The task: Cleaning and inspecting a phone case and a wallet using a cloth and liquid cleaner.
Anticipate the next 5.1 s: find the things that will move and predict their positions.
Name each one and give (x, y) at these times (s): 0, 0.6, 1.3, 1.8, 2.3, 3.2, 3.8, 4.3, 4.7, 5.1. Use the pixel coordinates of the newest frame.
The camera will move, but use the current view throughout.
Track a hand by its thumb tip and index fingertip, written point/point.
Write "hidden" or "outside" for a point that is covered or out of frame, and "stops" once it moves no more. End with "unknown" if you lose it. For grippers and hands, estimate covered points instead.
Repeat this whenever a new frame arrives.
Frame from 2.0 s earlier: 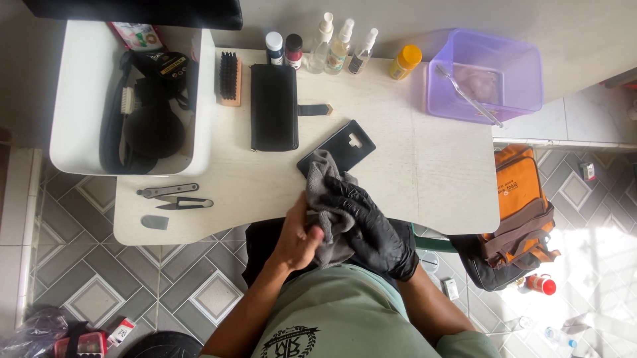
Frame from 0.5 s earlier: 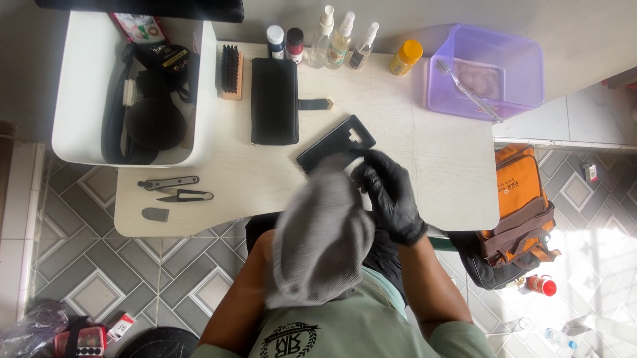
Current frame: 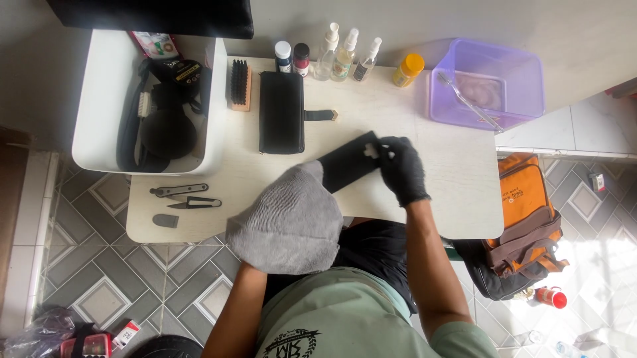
gray cleaning cloth: (289, 221) (355, 164) (377, 173) (370, 212) (369, 221) (368, 209) (373, 190) (370, 206) (379, 215) (364, 254)
black phone case: (348, 162) (451, 179) (469, 175) (401, 193) (390, 188) (408, 180) (401, 180) (406, 191) (409, 199) (435, 215)
left hand: (322, 198)/(325, 187) (396, 171)/(375, 170) (410, 200)/(403, 200) (380, 185)/(397, 179) (393, 232)/(399, 190) (372, 237)/(376, 214) (391, 195)/(396, 163) (364, 165)/(385, 151) (367, 198)/(383, 211) (355, 221)/(370, 252)
right hand: (381, 147)/(380, 139) (488, 190)/(488, 180) (505, 190)/(507, 180) (432, 170)/(430, 152) (382, 201)/(399, 152) (387, 196)/(413, 147) (377, 231)/(386, 174) (379, 206)/(435, 181) (412, 210)/(417, 198) (423, 227)/(434, 211)

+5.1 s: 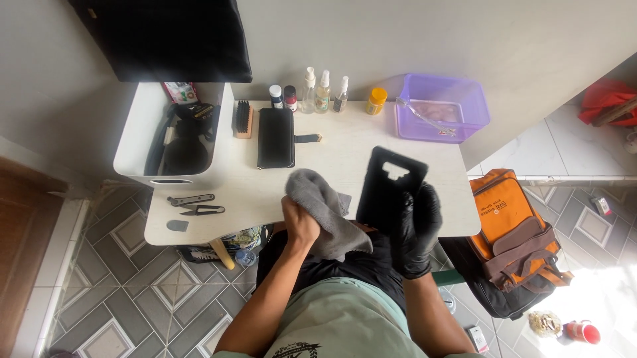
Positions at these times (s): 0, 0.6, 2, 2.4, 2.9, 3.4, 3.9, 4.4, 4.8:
gray cleaning cloth: (326, 212) (332, 212) (320, 150) (332, 152) (343, 156) (336, 150) (337, 159) (319, 159) (333, 157)
black phone case: (390, 189) (355, 197) (342, 141) (362, 139) (384, 129) (378, 130) (362, 124) (347, 165) (366, 154)
left hand: (317, 184)/(332, 211) (342, 204)/(348, 214) (290, 135)/(306, 139) (314, 130)/(324, 142) (346, 147)/(353, 159) (328, 140)/(337, 153) (339, 139)/(346, 158) (308, 129)/(321, 147) (312, 141)/(324, 147)
right hand: (385, 205)/(392, 190) (346, 218)/(363, 194) (374, 157)/(373, 132) (363, 154)/(355, 165) (398, 125)/(404, 128) (354, 145)/(350, 158) (353, 148)/(351, 144) (351, 195)/(339, 174) (392, 150)/(394, 153)

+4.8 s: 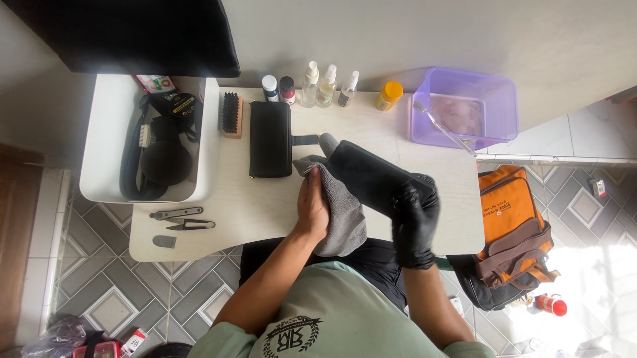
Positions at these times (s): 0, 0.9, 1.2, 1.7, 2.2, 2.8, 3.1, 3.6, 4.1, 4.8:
gray cleaning cloth: (340, 209) (338, 216) (369, 199) (382, 180) (374, 173) stops
black phone case: (376, 182) (378, 208) (442, 206) (463, 190) (353, 182) (365, 180) (336, 187) (315, 177) (317, 194) (321, 197)
black zip wallet with strap: (270, 139) (270, 139) (270, 139) (270, 139) (274, 133) (280, 170) (292, 183) (292, 185) (296, 184) (302, 185)
left hand: (315, 166)/(328, 171) (338, 168)/(340, 184) (372, 157)/(369, 173) (366, 203)/(378, 185) (291, 159)/(254, 127) (257, 187)/(259, 164) (264, 194)/(274, 176) (266, 197)/(279, 180) (281, 195)/(281, 172) (307, 201)/(283, 171)
right hand: (406, 182)/(409, 185) (392, 210)/(388, 192) (476, 217)/(476, 201) (486, 211)/(500, 199) (369, 205)/(354, 193) (386, 191)/(383, 182) (352, 196)/(351, 192) (346, 159)/(342, 148) (329, 161)/(332, 158) (319, 162)/(320, 158)

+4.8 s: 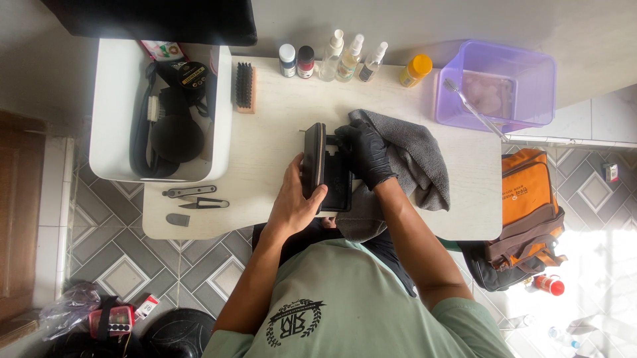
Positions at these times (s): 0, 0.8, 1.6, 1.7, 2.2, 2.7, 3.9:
gray cleaning cloth: (400, 165) (400, 165) (400, 165) (400, 165) (400, 165) (400, 165) (361, 152)
black zip wallet with strap: (322, 169) (328, 168) (334, 167) (335, 167) (336, 165) (346, 165) (330, 185)
left hand: (327, 186)/(302, 153) (342, 191)/(311, 156) (349, 203)/(319, 156) (348, 203)/(320, 156) (347, 202)/(311, 153) (358, 206)/(330, 152) (315, 182)/(349, 184)
right hand: (337, 142)/(338, 138) (347, 141)/(345, 134) (351, 170)/(353, 161) (343, 170)/(345, 160) (362, 172)/(363, 153) (350, 194)/(357, 149) (366, 201)/(377, 118)

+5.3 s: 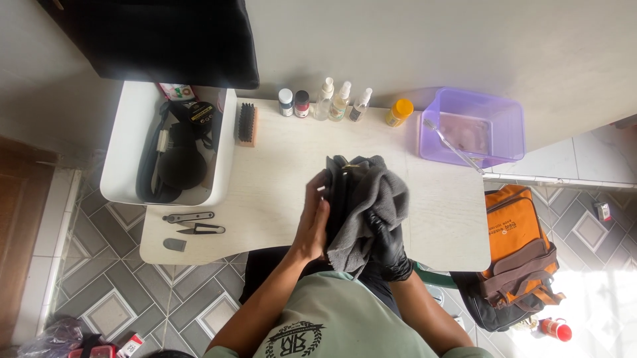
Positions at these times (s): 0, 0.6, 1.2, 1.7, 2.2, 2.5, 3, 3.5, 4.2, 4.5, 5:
gray cleaning cloth: (366, 204) (340, 203) (354, 197) (355, 196) (404, 193) (391, 197) (336, 201) (397, 214) (418, 202) stops
black zip wallet with strap: (336, 204) (320, 210) (324, 214) (328, 217) (318, 211) (322, 213) (313, 196) (318, 204) (340, 212) (340, 214) (340, 204)
left hand: (330, 199)/(334, 169) (324, 187)/(338, 189) (317, 210)/(332, 193) (316, 202)/(343, 192) (293, 198)/(331, 181) (300, 184)/(340, 193) (313, 176)/(324, 182) (299, 188)/(299, 171) (332, 204)/(330, 189) (331, 207)/(330, 190) (333, 212)/(331, 192)
right hand: (369, 217)/(382, 202) (332, 229)/(337, 197) (346, 220)/(355, 188) (348, 204)/(363, 179) (377, 211)/(393, 177) (373, 217)/(392, 176) (345, 248)/(341, 213) (413, 251)/(407, 207) (351, 201)/(357, 164) (348, 206)/(355, 168) (356, 208)/(367, 165)

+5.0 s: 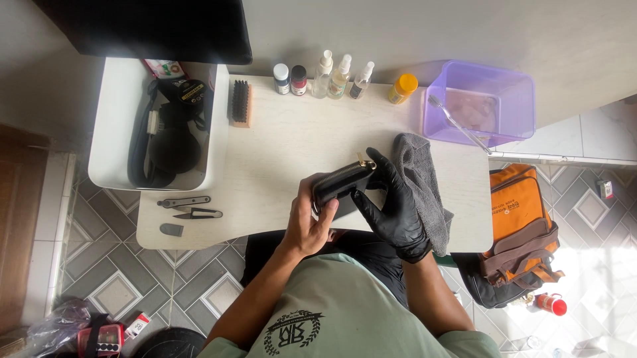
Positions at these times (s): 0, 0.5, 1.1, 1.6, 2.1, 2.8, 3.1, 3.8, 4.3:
gray cleaning cloth: (422, 189) (422, 189) (422, 189) (404, 184) (332, 202) (438, 196) (436, 197) (445, 200) (445, 200)
black zip wallet with strap: (341, 189) (347, 196) (353, 196) (322, 189) (304, 173) (326, 180) (337, 179) (329, 177) (329, 177)
left hand: (334, 197)/(331, 176) (342, 206)/(338, 184) (344, 210)/(350, 192) (304, 174)/(309, 162) (291, 164)/(294, 152) (359, 183)/(354, 152) (346, 205)/(329, 161) (327, 207)/(298, 163) (301, 189)/(291, 166)
right hand: (357, 193)/(369, 148) (371, 195)/(372, 169) (388, 178)/(380, 177) (385, 197)/(405, 171) (338, 229)/(329, 208) (435, 216)/(459, 177) (441, 209)/(454, 179) (402, 209)/(405, 191) (386, 201)/(384, 192)

